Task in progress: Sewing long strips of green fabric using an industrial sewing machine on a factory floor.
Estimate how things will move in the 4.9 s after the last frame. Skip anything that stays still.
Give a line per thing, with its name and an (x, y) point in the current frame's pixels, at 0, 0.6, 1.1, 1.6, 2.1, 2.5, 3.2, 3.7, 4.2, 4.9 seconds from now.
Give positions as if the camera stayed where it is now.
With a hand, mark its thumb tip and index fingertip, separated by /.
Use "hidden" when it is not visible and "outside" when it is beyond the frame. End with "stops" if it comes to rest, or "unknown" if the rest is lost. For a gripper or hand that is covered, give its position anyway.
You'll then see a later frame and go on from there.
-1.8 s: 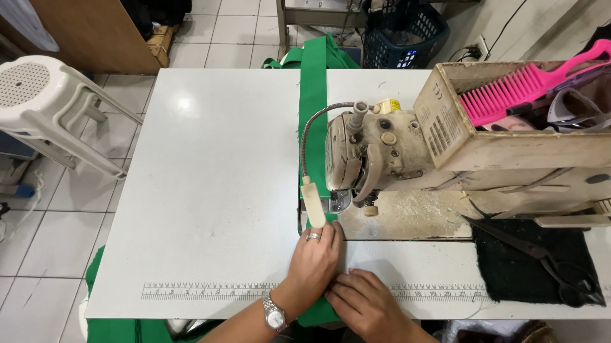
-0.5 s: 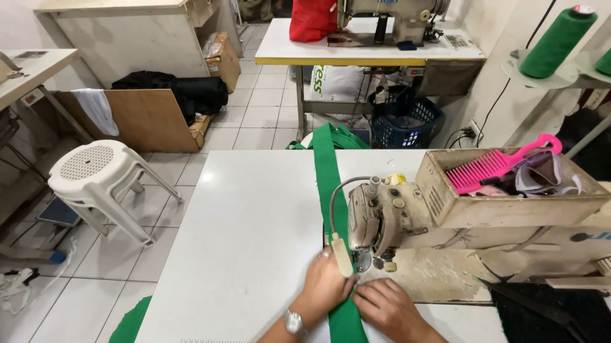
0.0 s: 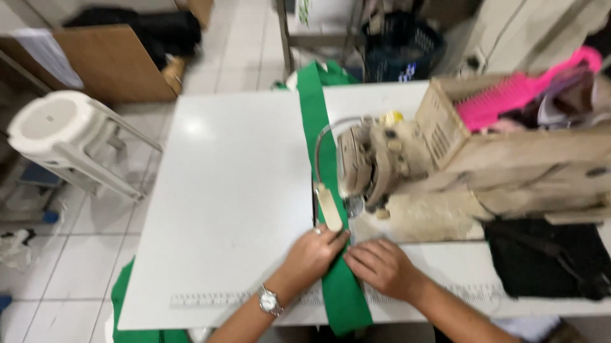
long green fabric strip: (329, 195) (334, 193) (334, 226) (345, 225) (339, 211) (338, 209) (337, 228) (341, 223) (338, 210) (338, 222)
left hand: (339, 247)/(348, 234) (338, 218)/(339, 214) (351, 324)/(347, 321) (368, 327)/(370, 327) (371, 301)/(359, 263) (359, 255)/(346, 242) (372, 331)/(358, 337) (383, 337)/(373, 303) (365, 280)/(352, 245) (359, 315)/(367, 304)
right hand: (353, 262)/(347, 257) (355, 229)/(348, 222) (357, 239)/(346, 226) (370, 310)/(362, 302) (363, 299)/(358, 288) (353, 255)/(353, 250) (354, 243)/(343, 234) (370, 322)/(365, 307) (355, 274)/(351, 266) (357, 230)/(346, 217)

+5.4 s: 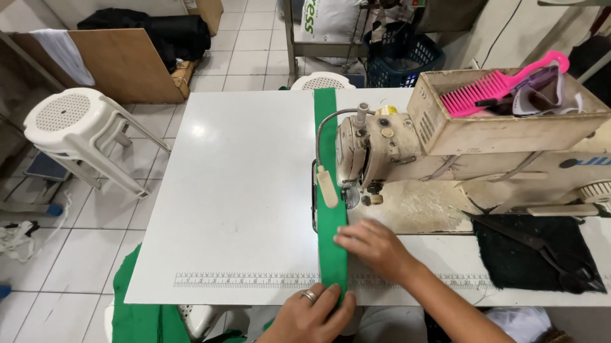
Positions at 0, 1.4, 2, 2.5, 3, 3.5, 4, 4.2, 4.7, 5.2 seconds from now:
long green fabric strip: (331, 210) (334, 201) (333, 207) (331, 203) (335, 203) (337, 210) (332, 215) (333, 215) (334, 206) (328, 183)
left hand: (347, 303)/(352, 297) (341, 219)/(333, 207) (354, 286)/(352, 297) (352, 265)/(350, 250) (337, 230)/(338, 216) (330, 213)/(332, 205) (356, 304)/(356, 301) (339, 292)/(350, 289) (353, 296)/(355, 282) (351, 271)/(345, 254)
right hand: (350, 242)/(337, 239) (346, 221)/(345, 218) (351, 233)/(338, 230) (352, 280)/(349, 271) (347, 238)/(342, 234) (348, 217)/(342, 213) (348, 218)/(341, 210) (351, 222)/(341, 213) (356, 284)/(352, 276) (345, 261)/(349, 260)

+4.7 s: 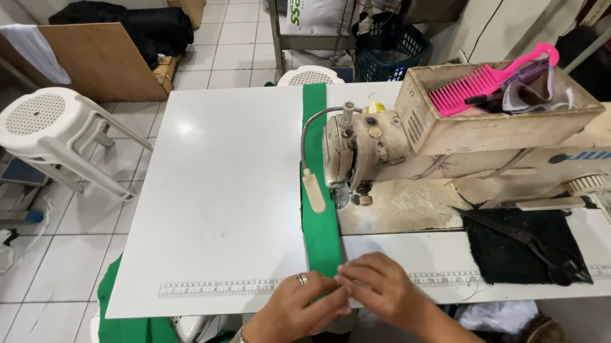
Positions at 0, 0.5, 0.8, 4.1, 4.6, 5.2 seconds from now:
long green fabric strip: (321, 205) (316, 181) (314, 167) (309, 130) stops
long green fabric strip: hidden hidden hidden hidden (313, 334) (334, 316)
left hand: (342, 300)/(344, 285) (341, 271)/(335, 253) (337, 257)/(332, 241) unknown
right hand: (345, 287)/(341, 278) (335, 261)/(339, 259) (331, 252)/(336, 240) unknown

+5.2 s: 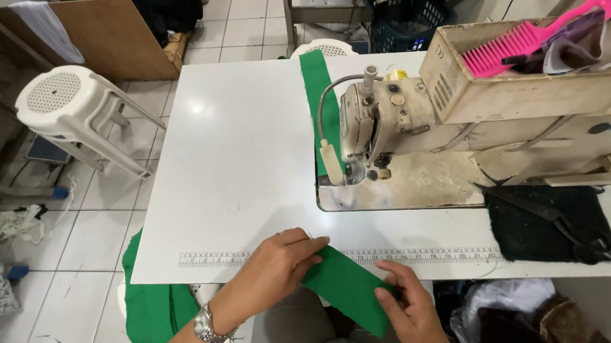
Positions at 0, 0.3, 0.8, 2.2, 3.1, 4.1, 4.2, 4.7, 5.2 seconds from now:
long green fabric strip: (348, 288) (351, 274) (345, 227) (348, 215) (347, 199) (344, 184) (341, 187) (343, 186) (339, 171)
left hand: (318, 258)/(329, 242) (318, 240)/(326, 242) (347, 187)/(349, 187) (339, 149)/(340, 131) (382, 274)/(376, 251) (353, 217)/(350, 212) (371, 261)/(368, 247) (373, 260)/(370, 263) (364, 238)/(358, 216)
right hand: (380, 288)/(374, 265) (372, 280)/(366, 267) (368, 254)/(353, 243) (355, 188)/(350, 184) (367, 251)/(358, 234) (356, 194)/(350, 187) (355, 193)/(350, 184) (366, 250)/(354, 236) (360, 235)/(355, 226)

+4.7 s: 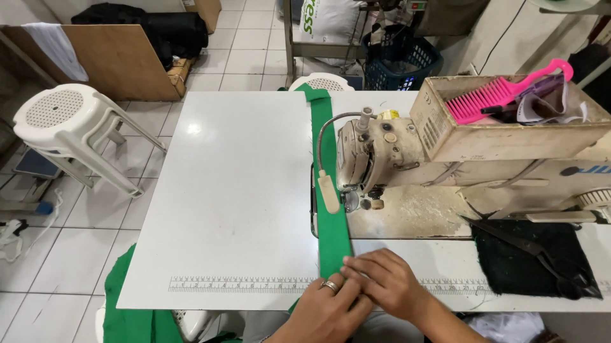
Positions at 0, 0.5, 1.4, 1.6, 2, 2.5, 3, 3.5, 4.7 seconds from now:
long green fabric strip: (333, 217) (330, 202) (327, 205) (327, 204) (333, 203) (325, 212) (328, 214) (332, 208) (328, 206)
left hand: (361, 293)/(358, 295) (353, 269)/(347, 247) (354, 275)/(354, 276) (366, 289)/(354, 282) (351, 240)/(343, 223) (353, 295)/(344, 297) (342, 303)/(341, 309) (353, 282)/(354, 271) (356, 303)/(349, 299)
right hand: (354, 282)/(343, 267) (349, 267)/(344, 257) (347, 259)/(339, 251) (349, 268)/(343, 259) (345, 237)/(341, 230) (343, 226)/(335, 218) (345, 239)/(335, 234) (358, 288)/(354, 283) (349, 226)/(338, 216)

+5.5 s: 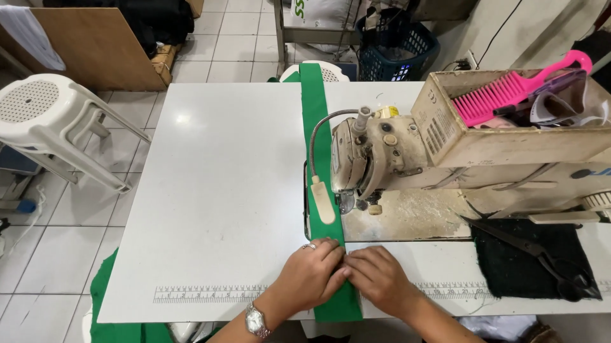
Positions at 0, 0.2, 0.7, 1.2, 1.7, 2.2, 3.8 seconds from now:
long green fabric strip: (326, 198) (326, 203) (324, 196) (326, 206) (327, 205) (322, 186) (310, 157)
left hand: (350, 270)/(344, 252) (348, 259)/(339, 239) (352, 296)/(352, 278) (346, 308)/(345, 310) (346, 317)/(349, 305) (341, 271)/(342, 261) (152, 338)/(145, 339)
right hand: (346, 273)/(346, 268) (340, 254)/(339, 248) (345, 226)/(338, 213) (347, 225)/(337, 216) (351, 292)/(340, 282) (341, 270)/(344, 271) unknown

